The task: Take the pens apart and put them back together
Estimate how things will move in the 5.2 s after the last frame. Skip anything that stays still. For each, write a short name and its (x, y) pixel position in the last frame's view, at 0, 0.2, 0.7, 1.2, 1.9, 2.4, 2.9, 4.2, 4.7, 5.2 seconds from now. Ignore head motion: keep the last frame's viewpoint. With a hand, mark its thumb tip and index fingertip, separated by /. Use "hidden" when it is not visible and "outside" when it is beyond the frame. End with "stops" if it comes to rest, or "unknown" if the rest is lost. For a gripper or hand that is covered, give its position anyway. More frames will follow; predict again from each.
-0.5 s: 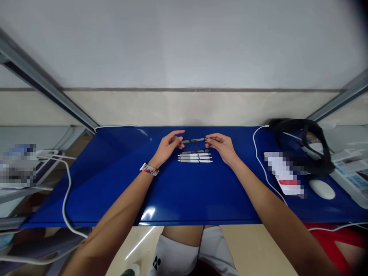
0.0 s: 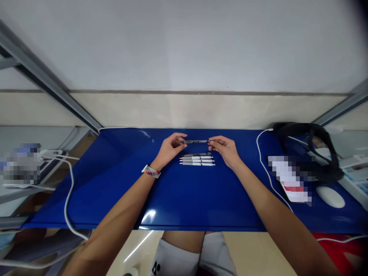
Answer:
right hand: (210, 142)/(210, 141) (209, 142)/(209, 140) (211, 141)/(209, 137) (217, 137)/(205, 135) (216, 138)/(210, 134) (214, 140)/(213, 139) (219, 136)/(212, 134) stops

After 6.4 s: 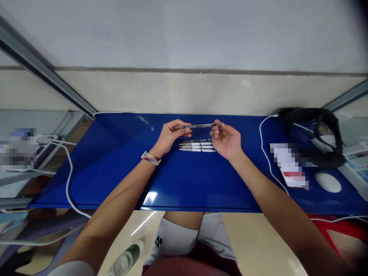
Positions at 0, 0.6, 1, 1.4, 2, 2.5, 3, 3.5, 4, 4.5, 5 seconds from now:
dark gray pen: (197, 126) (197, 125) (197, 130) (199, 138) stops
white pen with gray grip: (197, 150) (197, 150) (197, 150) (197, 150) (197, 150) (197, 150) (198, 150) (198, 150) (198, 150) (202, 140) (200, 133)
left hand: (191, 130)/(190, 126) (190, 129)/(188, 126) (190, 131)/(189, 129) (191, 138)/(192, 139) (188, 126)/(190, 131) (186, 125)/(190, 131) (200, 148)/(198, 146) (205, 157)/(210, 152) (191, 147)/(191, 144) (191, 142)/(195, 138) (188, 137)/(189, 140)
right hand: (220, 123)/(215, 122) (222, 119)/(212, 120) (209, 131)/(206, 129) (209, 135)/(206, 137) (210, 129)/(206, 128) (210, 129)/(205, 128) (195, 149)/(193, 151) (195, 153)/(188, 146) (199, 152)/(199, 152) (202, 139)/(205, 140) (206, 133)/(205, 130)

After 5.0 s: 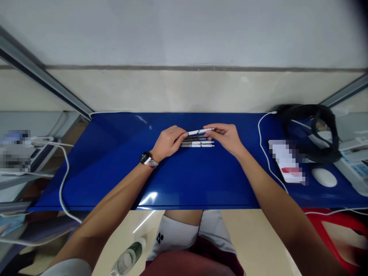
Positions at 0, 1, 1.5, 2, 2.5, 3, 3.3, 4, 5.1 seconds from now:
white pen with gray grip: (199, 132) (197, 129) (196, 126) (200, 120) (207, 119) (207, 120) (207, 120) (196, 127) (195, 126)
left hand: (187, 135)/(187, 138) (182, 128)/(183, 131) (183, 128)/(181, 123) (178, 122)/(177, 121) (178, 124)/(177, 121) (177, 123)/(177, 121) (177, 123)/(177, 123) (180, 126)/(180, 130) (182, 128)/(179, 121)
right hand: (205, 132)/(204, 128) (207, 128)/(206, 126) (209, 126)/(208, 124) (217, 121)/(215, 119) (222, 119)/(220, 117) (225, 120)/(223, 117) (225, 120)/(223, 117) (208, 128)/(206, 125) (207, 128)/(204, 125)

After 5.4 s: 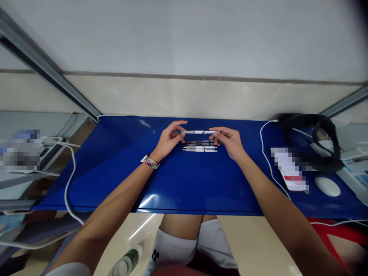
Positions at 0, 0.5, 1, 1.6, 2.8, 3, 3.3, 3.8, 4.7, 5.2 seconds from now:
left hand: (187, 135)/(187, 123) (186, 130)/(187, 129) (190, 135)/(188, 135) (190, 137)/(187, 138) (191, 135)/(189, 131) stops
right hand: (213, 133)/(210, 130) (212, 133)/(210, 131) (213, 132)/(211, 130) (215, 132)/(211, 130) (224, 124)/(213, 125) (221, 125)/(215, 127) (221, 124)/(215, 128) (222, 125)/(213, 126) (222, 128)/(215, 126) (221, 129)/(216, 126)

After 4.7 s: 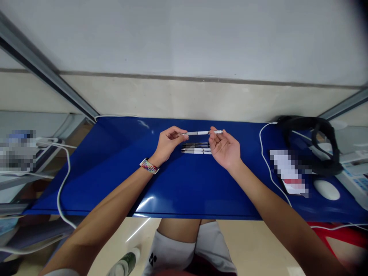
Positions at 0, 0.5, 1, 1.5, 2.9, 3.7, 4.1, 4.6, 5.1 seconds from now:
white pen with gray grip: (202, 133) (202, 133) (202, 133) (203, 133) (199, 141) stops
left hand: (189, 137)/(186, 134) (189, 137)/(186, 134) (189, 137)/(185, 134) (189, 136)/(184, 135) (185, 139)/(187, 141) (183, 134)/(186, 131) (183, 134)/(187, 134) (181, 133)/(184, 132) (186, 134)/(189, 134)
right hand: (221, 130)/(215, 128) (220, 131)/(215, 128) (222, 130)/(214, 129) (220, 129)/(215, 128) (211, 140)/(207, 141) (214, 134)/(208, 130) (212, 134)/(206, 134) (201, 158)/(200, 160) (204, 152)/(204, 152)

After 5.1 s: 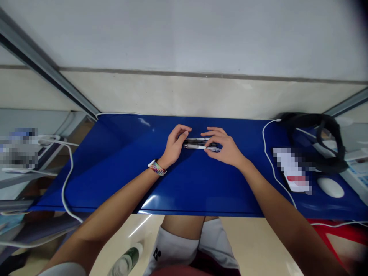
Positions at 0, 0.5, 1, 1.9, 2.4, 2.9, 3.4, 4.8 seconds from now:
white pen with gray grip: (202, 147) (204, 133) (202, 132) (204, 133) (203, 130) (203, 131) (203, 130) (209, 125)
left hand: (188, 131)/(191, 132) (193, 135)/(192, 132) (192, 134)/(190, 132) (190, 131)/(186, 142) (189, 131)/(187, 133) (191, 136)/(188, 125) (190, 134)/(188, 130) (182, 125)/(182, 128)
right hand: (206, 149)/(206, 150) (212, 135)/(214, 132) (215, 132)/(214, 129) (214, 133)/(213, 130) (216, 131)/(215, 129) (216, 131)/(215, 130) (217, 131)/(216, 129) (227, 126)/(225, 123)

